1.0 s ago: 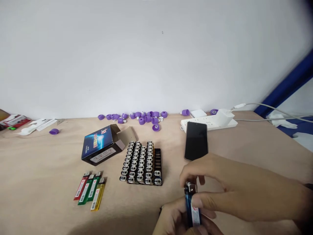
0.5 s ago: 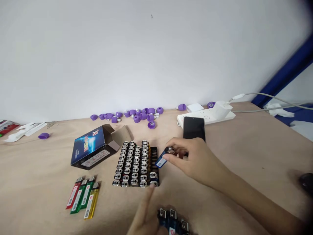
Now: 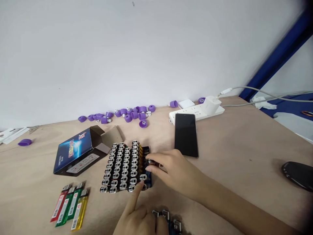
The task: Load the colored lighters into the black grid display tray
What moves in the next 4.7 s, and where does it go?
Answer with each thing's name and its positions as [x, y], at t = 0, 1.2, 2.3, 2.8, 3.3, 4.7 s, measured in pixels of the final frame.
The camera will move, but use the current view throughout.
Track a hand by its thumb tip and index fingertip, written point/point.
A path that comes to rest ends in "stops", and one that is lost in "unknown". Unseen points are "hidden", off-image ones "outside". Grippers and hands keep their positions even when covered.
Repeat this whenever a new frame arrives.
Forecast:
blue lighter: hidden hidden hidden outside outside [149, 167]
left hand: [155, 221]/outside [149, 213]/[158, 226] unknown
right hand: [147, 166]/[145, 165] [156, 168]/[146, 169] outside outside outside [150, 163]/[148, 160]

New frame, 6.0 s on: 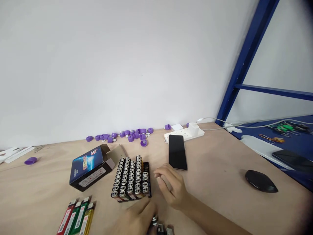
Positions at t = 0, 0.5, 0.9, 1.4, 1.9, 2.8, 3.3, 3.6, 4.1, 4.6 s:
blue lighter: [154, 223] [149, 181] [153, 168] [150, 172] [146, 172] hidden hidden hidden hidden hidden
pair of blue lighters: [164, 230] [164, 230] [164, 230] [164, 230] [164, 230] outside [150, 202] [148, 184] [158, 157] [151, 162]
left hand: [145, 223]/[160, 220] [150, 184]/[152, 183] [148, 197]/[152, 179] [142, 195]/[152, 184] [151, 211]/[151, 185] outside/[167, 228] [156, 223]/[153, 187] [153, 204]/[151, 167] [143, 201]/[148, 171] [142, 195]/[148, 170]
right hand: [160, 177]/[154, 177] [150, 178]/[149, 175] [153, 160]/[153, 163] [149, 167]/[149, 165] [150, 174]/[141, 164] [154, 170]/[147, 168] [155, 167]/[153, 172] [138, 196]/[141, 194] [154, 157]/[154, 159] [147, 167]/[146, 167]

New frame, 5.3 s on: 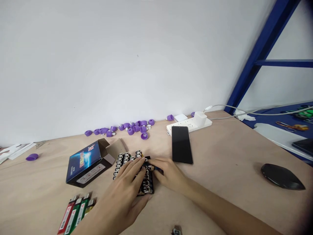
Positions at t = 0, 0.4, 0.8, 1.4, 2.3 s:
pair of blue lighters: [149, 168] [149, 168] [151, 169] [161, 155] [152, 155]
right hand: [155, 170]/[142, 165] [157, 170]/[143, 167] [158, 170]/[145, 166] [156, 156]/[153, 154] [151, 154]/[152, 159]

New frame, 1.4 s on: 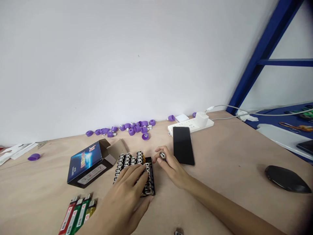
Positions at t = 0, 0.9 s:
pair of blue lighters: [162, 156] [153, 156]

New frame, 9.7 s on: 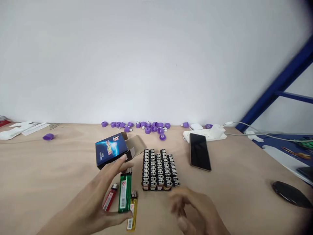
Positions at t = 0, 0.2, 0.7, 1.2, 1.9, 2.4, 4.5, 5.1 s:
pair of green lighters: [125, 191] [161, 170] [159, 140] [160, 141] [160, 147] hidden hidden hidden
red lighter: [110, 198] [110, 198] [110, 198] [110, 198] [110, 198] [110, 198] [129, 208] [172, 158]
left hand: [131, 207]/[126, 156] [167, 174]/[174, 138] [159, 159]/[157, 133] [161, 156]/[160, 137] [162, 160]/[162, 142] [162, 161]/[160, 144] [125, 232]/[139, 183] [178, 161]/[192, 132]
right hand: [177, 216]/[169, 199] [154, 155]/[152, 152] [155, 137]/[155, 137] [158, 141]/[158, 138] [158, 152]/[156, 147] [160, 151]/[157, 150] [253, 142]/[237, 126] [175, 142]/[178, 145]

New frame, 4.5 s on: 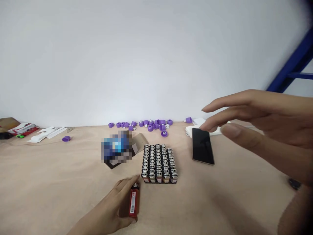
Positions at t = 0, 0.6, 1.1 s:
red lighter: [134, 200] [174, 147] [172, 141]
left hand: [129, 219]/[139, 175] [173, 154]/[179, 124] [167, 160]/[167, 135]
right hand: [220, 125]/[210, 112] [168, 135]/[172, 138] [174, 140]/[173, 139]

